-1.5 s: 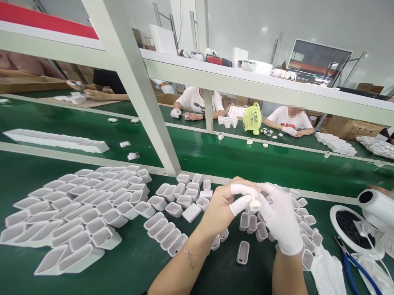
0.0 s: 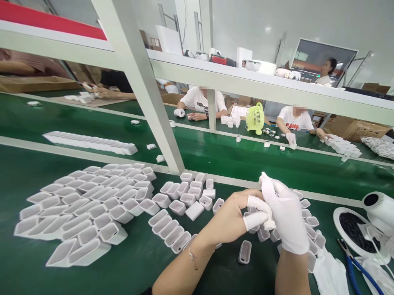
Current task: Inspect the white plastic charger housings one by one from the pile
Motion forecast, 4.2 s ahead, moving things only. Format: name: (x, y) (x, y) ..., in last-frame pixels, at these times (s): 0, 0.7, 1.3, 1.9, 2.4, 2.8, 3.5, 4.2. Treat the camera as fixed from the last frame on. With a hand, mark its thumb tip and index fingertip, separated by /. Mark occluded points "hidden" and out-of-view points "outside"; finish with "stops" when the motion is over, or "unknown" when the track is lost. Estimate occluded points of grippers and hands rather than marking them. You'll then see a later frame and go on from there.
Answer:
small crumpled white wad: (270, 225) (269, 223) (266, 214) (274, 227) (267, 229) (262, 203) (267, 213) (266, 205)
left hand: (269, 218)/(270, 226) (265, 215)/(270, 223) (264, 203)/(270, 212) (270, 216)/(274, 231) (261, 217)/(264, 231) (253, 198)/(258, 203) (264, 211)/(263, 215) (257, 199)/(261, 207)
right hand: (263, 179)/(257, 186) (260, 181)/(257, 182) (272, 179)/(257, 178) (264, 191)/(259, 175) (286, 183)/(265, 179) (265, 197)/(260, 193) (268, 188)/(265, 179) (288, 177)/(284, 178)

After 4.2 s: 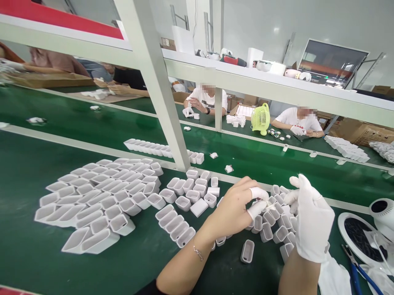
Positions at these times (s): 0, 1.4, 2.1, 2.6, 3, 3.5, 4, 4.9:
small crumpled white wad: (270, 206) (236, 187) (243, 195) (243, 195) hidden hidden hidden hidden
white plastic charger housing: hidden hidden hidden hidden hidden (264, 195) (264, 209) (265, 211)
white charger circuit insert: (229, 169) (229, 169) (258, 170) (271, 171) (286, 183) (286, 191) (277, 200) (276, 209)
white charger circuit insert: (214, 155) (214, 155) (214, 155) (252, 163) (245, 192) (244, 191) stops
left hand: (263, 199)/(266, 207) (227, 186)/(237, 190) (237, 170)/(239, 168) (252, 170)/(252, 168) (245, 191)/(251, 187) (259, 201)/(262, 196) (259, 210)/(255, 209) (263, 210)/(259, 212)
right hand: (295, 178)/(291, 179) (269, 168)/(267, 178) (258, 170)/(261, 170) (274, 176)/(273, 174) (289, 193)/(287, 188) (286, 203)/(284, 192) (275, 218)/(284, 198) (274, 225)/(276, 215)

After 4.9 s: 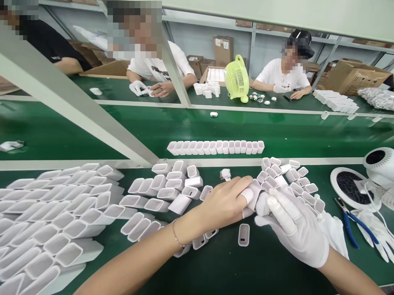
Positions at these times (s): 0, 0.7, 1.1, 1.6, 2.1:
row of white charger housings: (216, 147) (216, 147) (216, 147) (216, 147) (246, 148)
white plastic charger housing: (252, 197) (256, 201) (263, 207) (260, 205) (240, 200)
white charger circuit insert: (263, 204) (263, 205) (265, 203) (263, 202) (243, 198)
left hand: (250, 198)/(246, 200) (257, 204)/(251, 205) (273, 224)/(259, 210) (264, 216)/(260, 210) (241, 203)/(242, 195)
right hand: (266, 212)/(266, 202) (263, 214)/(263, 198) (252, 204)/(249, 181) (250, 206)/(242, 182) (278, 140)/(281, 136)

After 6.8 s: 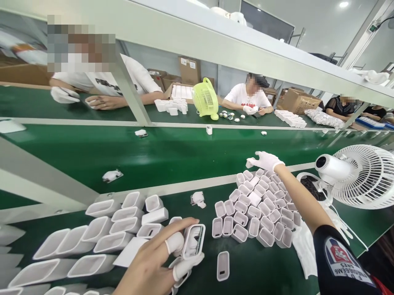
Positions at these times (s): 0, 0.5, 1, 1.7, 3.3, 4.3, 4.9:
white plastic charger housing: hidden (178, 265) outside (209, 280) (202, 168) (258, 168) (258, 168)
white plastic charger housing: hidden hidden hidden hidden hidden (230, 180) (242, 179)
white charger circuit insert: hidden (192, 251) (203, 261) (207, 253) hidden hidden hidden
white charger circuit insert: (112, 175) (112, 175) (112, 175) (112, 175) hidden (284, 164) (267, 169)
right hand: (255, 165)/(256, 162) (249, 170)/(254, 174) (191, 283)/(183, 233) (203, 259)/(189, 223) unknown

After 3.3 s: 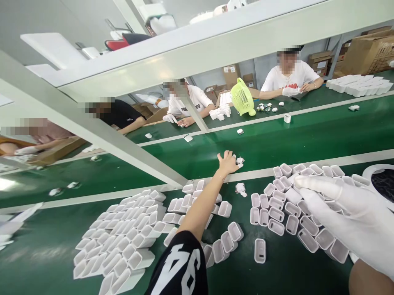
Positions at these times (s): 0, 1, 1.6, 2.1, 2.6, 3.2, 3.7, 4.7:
white plastic charger housing: (239, 161) (271, 166) stops
white plastic charger housing: hidden (267, 172) (275, 172) (271, 209) (266, 224) (258, 233) (263, 233) (262, 218)
white charger circuit insert: hidden (322, 156) (298, 163) (287, 207) (283, 221) (277, 225) (267, 219) (263, 208)
left hand: (241, 163)/(238, 157) (270, 173)/(271, 165) (276, 181)/(280, 168) (276, 220)/(281, 188) (270, 231)/(274, 200) (268, 240)/(269, 204) (269, 233)/(269, 210) (260, 226)/(273, 199)

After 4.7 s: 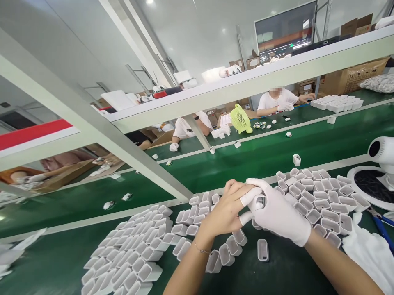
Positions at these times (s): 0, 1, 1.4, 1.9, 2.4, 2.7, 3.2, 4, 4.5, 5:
white plastic charger housing: (258, 205) (241, 189) (245, 181) (238, 175) (246, 171) (246, 171) (246, 171) hidden hidden hidden
white charger circuit insert: (243, 196) (243, 196) (243, 196) (243, 196) (243, 196) (243, 196) (243, 196) (267, 174) (279, 166) (283, 166)
left hand: (257, 211)/(265, 189) (239, 191)/(243, 177) (237, 166)/(252, 178) (243, 172)/(242, 167) (282, 201)/(279, 207) (290, 218)/(290, 232) (235, 197)/(239, 190) (262, 181)/(264, 172) (270, 195)/(268, 193) unknown
right hand: (254, 207)/(246, 181) (287, 164)/(284, 147) (302, 158)/(296, 146) (287, 162)/(283, 155) (268, 168)/(282, 189) (264, 177)/(266, 179) (273, 171)/(267, 169) (264, 174)/(263, 165) (278, 168)/(279, 155) (280, 167)/(281, 155)

